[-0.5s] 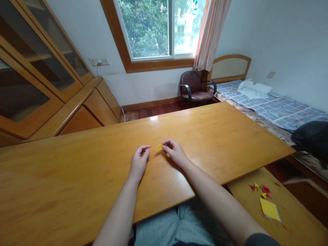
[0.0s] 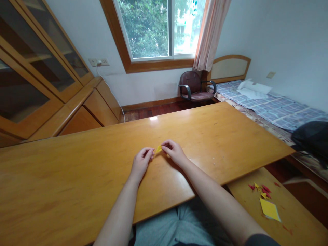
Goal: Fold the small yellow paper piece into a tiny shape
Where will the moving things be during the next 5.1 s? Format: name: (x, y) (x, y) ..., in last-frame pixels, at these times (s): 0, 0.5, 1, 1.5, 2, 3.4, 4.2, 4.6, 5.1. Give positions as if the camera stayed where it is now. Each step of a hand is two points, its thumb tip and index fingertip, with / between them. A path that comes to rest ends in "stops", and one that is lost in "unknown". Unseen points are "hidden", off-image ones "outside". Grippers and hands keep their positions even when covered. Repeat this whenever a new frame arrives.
left hand: (153, 150)/(154, 151) (157, 154)/(157, 158) (157, 154)/(157, 157) (159, 157)/(158, 160) (158, 154)/(158, 158) (159, 156)/(157, 160) (158, 156)/(157, 161) (150, 149)/(152, 156) (156, 153)/(155, 155)
right hand: (162, 148)/(162, 147) (161, 150)/(159, 148) (160, 152)/(159, 147) (160, 150)/(159, 146) (160, 150)/(160, 146) (160, 152)/(160, 146) (160, 153)/(158, 153) stops

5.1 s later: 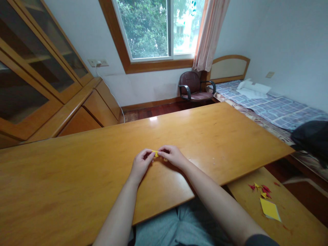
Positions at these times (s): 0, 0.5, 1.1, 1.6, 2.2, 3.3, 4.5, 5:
right hand: (158, 154)/(157, 155) (158, 154)/(158, 156) (160, 153)/(158, 155) (160, 153)/(158, 151) (160, 153)/(158, 154) (160, 153)/(160, 154) (160, 153)/(160, 154) (159, 154)/(160, 147)

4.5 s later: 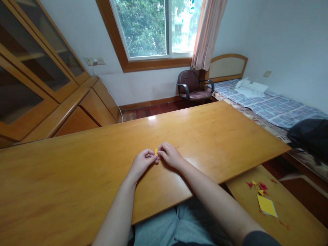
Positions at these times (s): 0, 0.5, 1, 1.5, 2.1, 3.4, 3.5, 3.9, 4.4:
right hand: (159, 152)/(159, 153) (157, 153)/(159, 146) (158, 152)/(160, 146) (156, 155)/(157, 154) (157, 151)/(158, 153) (158, 150)/(160, 153) (158, 150)/(160, 152) (156, 153)/(155, 149) (158, 152)/(156, 150)

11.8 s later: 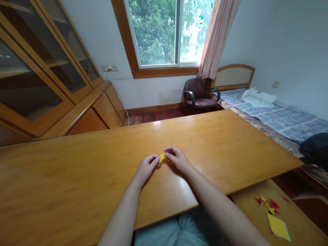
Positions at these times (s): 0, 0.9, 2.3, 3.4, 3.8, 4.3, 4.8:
left hand: (160, 159)/(161, 161) (161, 160)/(161, 160) (158, 157)/(160, 155) (157, 155)/(159, 153) (159, 156)/(160, 154) (158, 154)/(159, 153) (159, 156)/(161, 158)
right hand: (165, 155)/(164, 152) (165, 156)/(164, 153) (165, 159)/(163, 159) (162, 160)/(162, 161) (162, 159)/(164, 158) (165, 157)/(165, 156) (165, 156)/(165, 155)

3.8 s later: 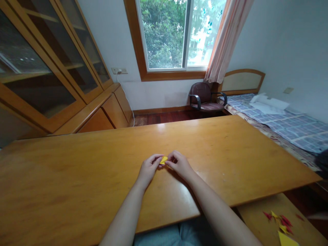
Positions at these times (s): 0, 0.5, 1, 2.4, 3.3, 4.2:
right hand: (166, 163)/(168, 162) (168, 160)/(169, 159) (169, 159)/(169, 158) (168, 160)/(165, 157) (168, 160)/(165, 156) (166, 161)/(166, 159)

